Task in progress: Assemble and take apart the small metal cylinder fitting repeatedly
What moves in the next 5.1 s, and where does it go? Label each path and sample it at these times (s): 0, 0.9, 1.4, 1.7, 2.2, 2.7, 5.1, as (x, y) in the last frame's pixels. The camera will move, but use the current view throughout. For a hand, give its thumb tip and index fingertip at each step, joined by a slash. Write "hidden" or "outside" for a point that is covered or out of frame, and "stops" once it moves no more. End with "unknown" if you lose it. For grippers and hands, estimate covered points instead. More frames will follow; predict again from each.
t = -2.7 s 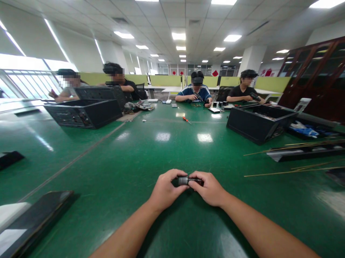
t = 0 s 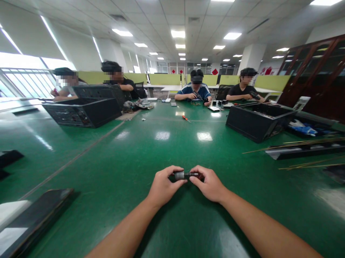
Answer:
metal cylinder fitting with shaft: (181, 176) (178, 175) (179, 174) (178, 175) (179, 175) (179, 174) (63, 234)
small dark coil spring: (189, 176) (189, 174) (191, 173) (193, 173) (194, 174) (195, 173) (142, 177)
left hand: (185, 181)/(183, 172) (184, 180)/(182, 171) (184, 180)/(182, 171) (183, 180)/(181, 171) (184, 179)/(182, 171) (185, 180)/(182, 171) (137, 188)/(138, 180)
right hand: (191, 179)/(189, 178) (193, 175)/(192, 177) (194, 175)/(192, 176) (194, 175)/(193, 175) (194, 171)/(196, 181) (195, 171)/(197, 180) (192, 194)/(181, 193)

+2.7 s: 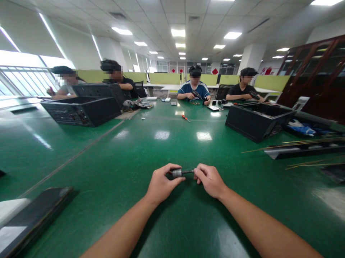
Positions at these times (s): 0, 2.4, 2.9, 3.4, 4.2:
metal cylinder fitting with shaft: (178, 173) (63, 231) (63, 231) (58, 231) (183, 176)
small dark coil spring: (195, 172) (142, 175) hidden hidden (189, 174)
left hand: (184, 179)/(181, 170) (136, 186)/(138, 178) unknown
right hand: (195, 170)/(196, 179) (191, 192)/(180, 191) (191, 196)/(181, 190) (192, 196)/(181, 190) (191, 185)/(188, 171)

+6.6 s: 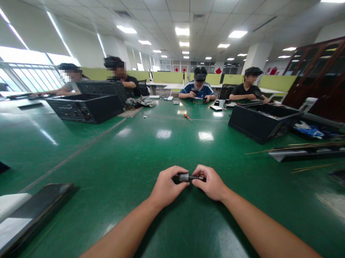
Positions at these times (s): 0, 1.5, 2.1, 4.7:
metal cylinder fitting with shaft: (184, 178) (183, 176) (182, 175) outside
small dark coil spring: (194, 178) (193, 176) (195, 174) (185, 206)
left hand: (187, 182)/(188, 174) (185, 181)/(187, 172) (185, 180)/(186, 171) (130, 229)/(126, 209)
right hand: (194, 182)/(194, 179) (195, 177)/(196, 180) (195, 171)/(196, 181) (191, 208)/(182, 209)

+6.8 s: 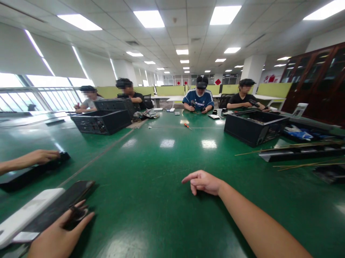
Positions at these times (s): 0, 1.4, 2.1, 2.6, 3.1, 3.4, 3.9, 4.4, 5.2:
metal cylinder fitting with shaft: (79, 214) (178, 174) (178, 175) (177, 175) (177, 173) (176, 172) (174, 170) stops
left hand: (88, 208)/(81, 212) (182, 180)/(184, 167) (183, 180)/(183, 174) (183, 181)/(183, 174) (182, 179)/(182, 172) (181, 177)/(182, 171) (179, 175)/(180, 169) stops
right hand: (189, 184)/(181, 183) (185, 181)/(184, 178) (186, 179)/(187, 179) (186, 179)/(187, 179) (186, 177)/(188, 178) (186, 177)/(188, 177) (187, 175)/(189, 177) stops

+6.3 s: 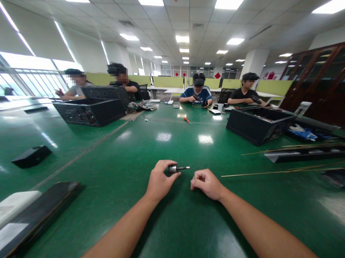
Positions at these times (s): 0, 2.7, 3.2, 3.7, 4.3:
metal cylinder fitting with shaft: (174, 169) (67, 232) (75, 209) (80, 195) (179, 176)
small dark coil spring: (192, 183) hidden hidden hidden (188, 176)
right hand: (190, 183)/(197, 188) (189, 206)/(179, 199) (188, 206)/(179, 199) (188, 207)/(179, 199) (194, 187)/(189, 172)

